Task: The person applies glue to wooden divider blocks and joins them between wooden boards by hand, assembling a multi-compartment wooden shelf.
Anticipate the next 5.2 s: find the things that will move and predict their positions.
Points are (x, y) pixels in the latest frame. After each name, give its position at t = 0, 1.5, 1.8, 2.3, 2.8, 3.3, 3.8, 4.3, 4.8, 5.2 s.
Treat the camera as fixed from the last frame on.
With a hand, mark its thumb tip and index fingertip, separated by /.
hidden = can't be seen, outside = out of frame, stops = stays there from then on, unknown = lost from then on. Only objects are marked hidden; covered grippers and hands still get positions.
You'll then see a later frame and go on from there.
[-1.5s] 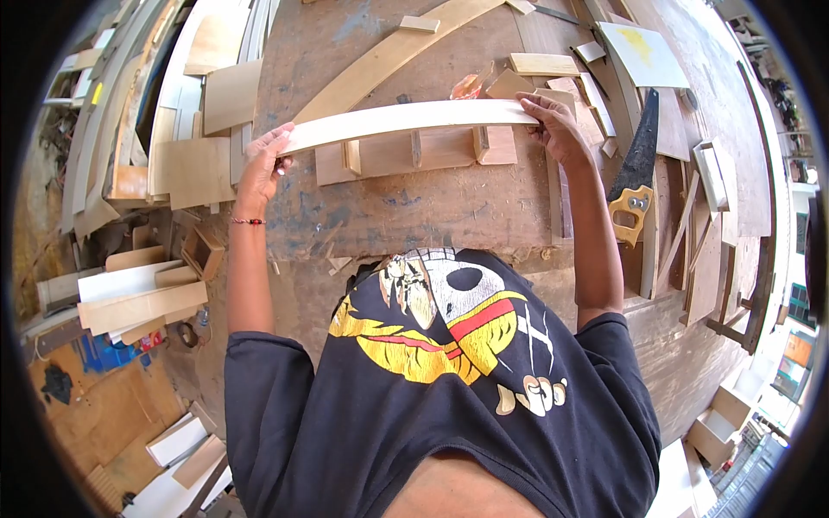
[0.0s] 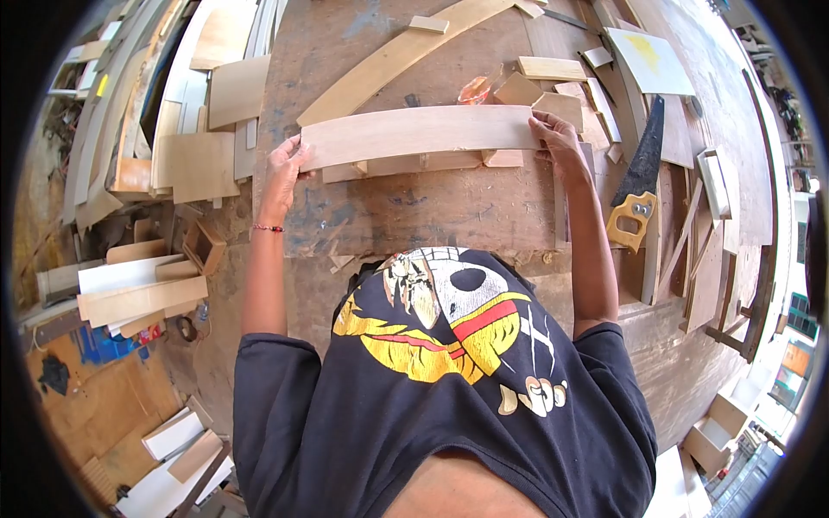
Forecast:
left hand: (307, 143)/(313, 135) (310, 145)/(314, 136) (309, 145)/(313, 137) (312, 142)/(286, 125) (360, 185)/(350, 106) (363, 177)/(347, 101) (363, 178)/(350, 100) (363, 184)/(350, 102) (392, 195)/(371, 155) (423, 181)/(406, 153)
right hand: (529, 117)/(526, 116) (530, 123)/(526, 119) (530, 124)/(527, 118) (540, 116)/(548, 106) (486, 162)/(479, 97) (487, 166)/(480, 97) (494, 161)/(484, 95) (472, 172)/(464, 100) (449, 174)/(438, 108) (431, 171)/(405, 126)

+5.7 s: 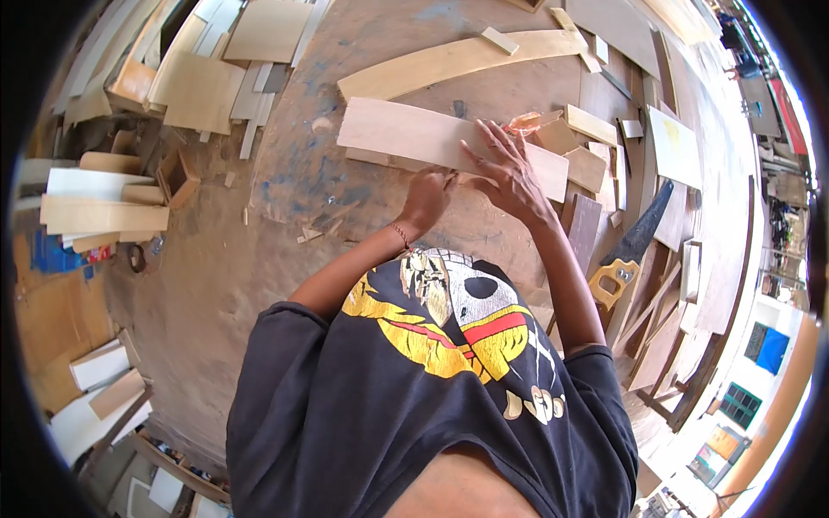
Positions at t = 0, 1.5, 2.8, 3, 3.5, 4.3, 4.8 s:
left hand: (456, 178)/(454, 169) (352, 76)/(366, 119) (360, 76)/(368, 110) (359, 75)/(369, 110) (359, 72)/(369, 107) (330, 71)/(346, 126) (333, 93)/(343, 120)
right hand: (469, 183)/(462, 145) (580, 152)/(541, 167) (578, 151)/(547, 160) (577, 151)/(545, 159) (577, 151)/(544, 158) (589, 160)/(542, 176) (591, 163)/(544, 184)

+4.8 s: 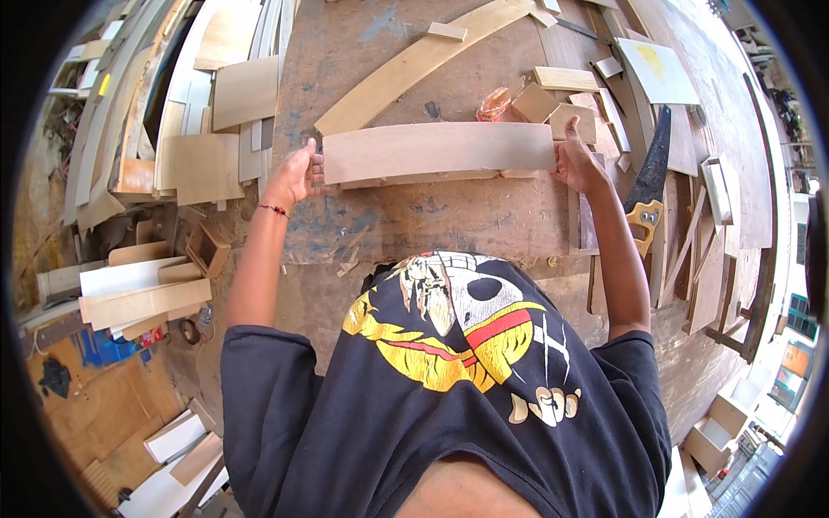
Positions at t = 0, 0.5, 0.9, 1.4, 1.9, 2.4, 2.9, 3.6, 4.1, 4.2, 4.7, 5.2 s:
long plywood board: (440, 146) (440, 149) (443, 163) (446, 174) (449, 186) (449, 208) stops
wooden shelf frame with dividers: (440, 177) (440, 179) (442, 163) (445, 145) (448, 152) (449, 178) stops
left hand: (311, 138)/(330, 158) (330, 165)/(336, 164) (343, 164)/(341, 165) (343, 159)/(342, 161) (340, 157)/(341, 155) (337, 172)/(340, 168) (301, 180)/(326, 157) unknown
right hand: (573, 117)/(536, 153) (570, 125)/(538, 150) (546, 150)/(541, 149) (541, 147)/(542, 150) (549, 139)/(547, 143) (555, 158)/(551, 154) (590, 170)/(569, 149) (591, 179)/(556, 146) stops

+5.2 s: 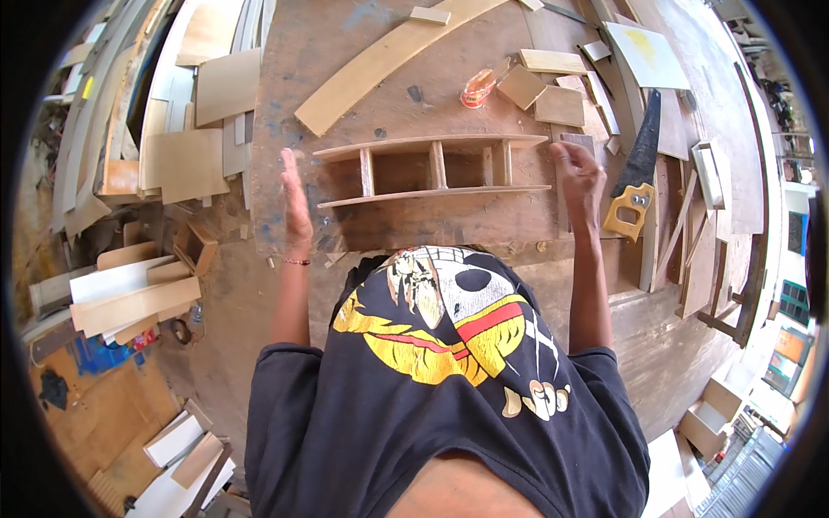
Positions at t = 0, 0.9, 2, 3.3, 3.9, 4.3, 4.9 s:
left hand: (289, 174)/(291, 150) (337, 169)/(316, 141) unknown
right hand: (554, 145)/(559, 145) (501, 169)/(516, 178) (507, 169)/(520, 174) (465, 154)/(484, 162) (432, 165)/(451, 174) (432, 165)/(451, 174) (435, 150)/(446, 154)

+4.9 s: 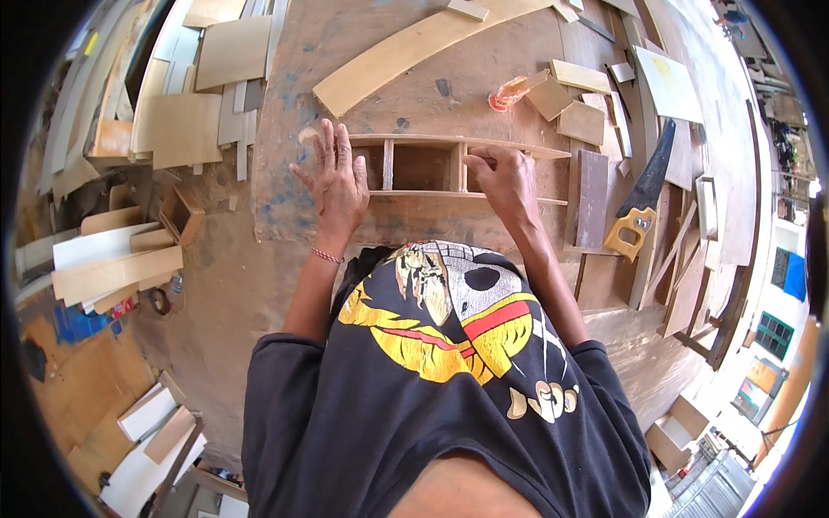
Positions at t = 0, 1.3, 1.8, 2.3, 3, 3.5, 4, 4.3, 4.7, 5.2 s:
left hand: (358, 158)/(340, 125) (357, 159)/(349, 127) (343, 141)/(351, 131) stops
right hand: (465, 153)/(473, 158) (394, 152)/(413, 169) (390, 162)/(415, 175) (390, 161)/(408, 171) (386, 159)/(399, 169) (384, 162)/(408, 154) (403, 202)/(403, 138) (391, 200)/(376, 145) (385, 170)/(380, 152) (382, 171)/(390, 158)

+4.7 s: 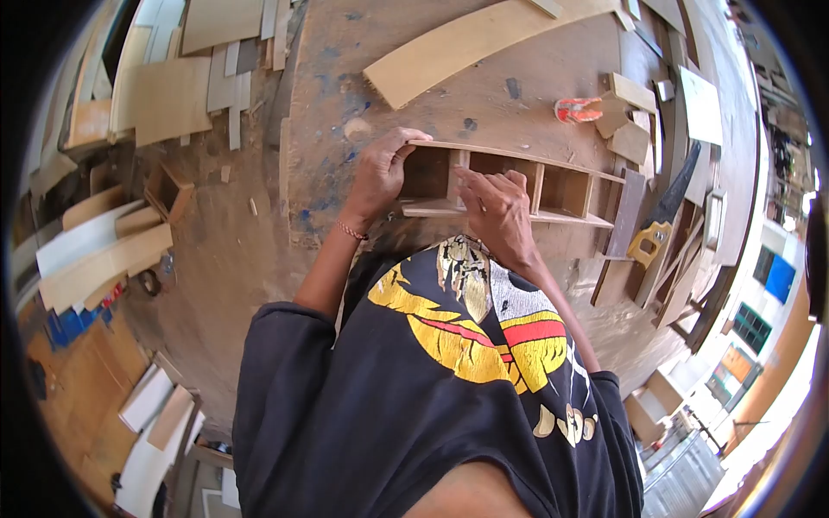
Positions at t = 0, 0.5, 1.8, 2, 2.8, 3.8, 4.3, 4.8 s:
left hand: (412, 144)/(422, 138) (408, 145)/(422, 137) (408, 146)/(421, 136) (408, 148)/(423, 138) (408, 146)/(424, 138) (407, 148)/(442, 138) (408, 152)/(454, 145) (410, 153)/(454, 144)

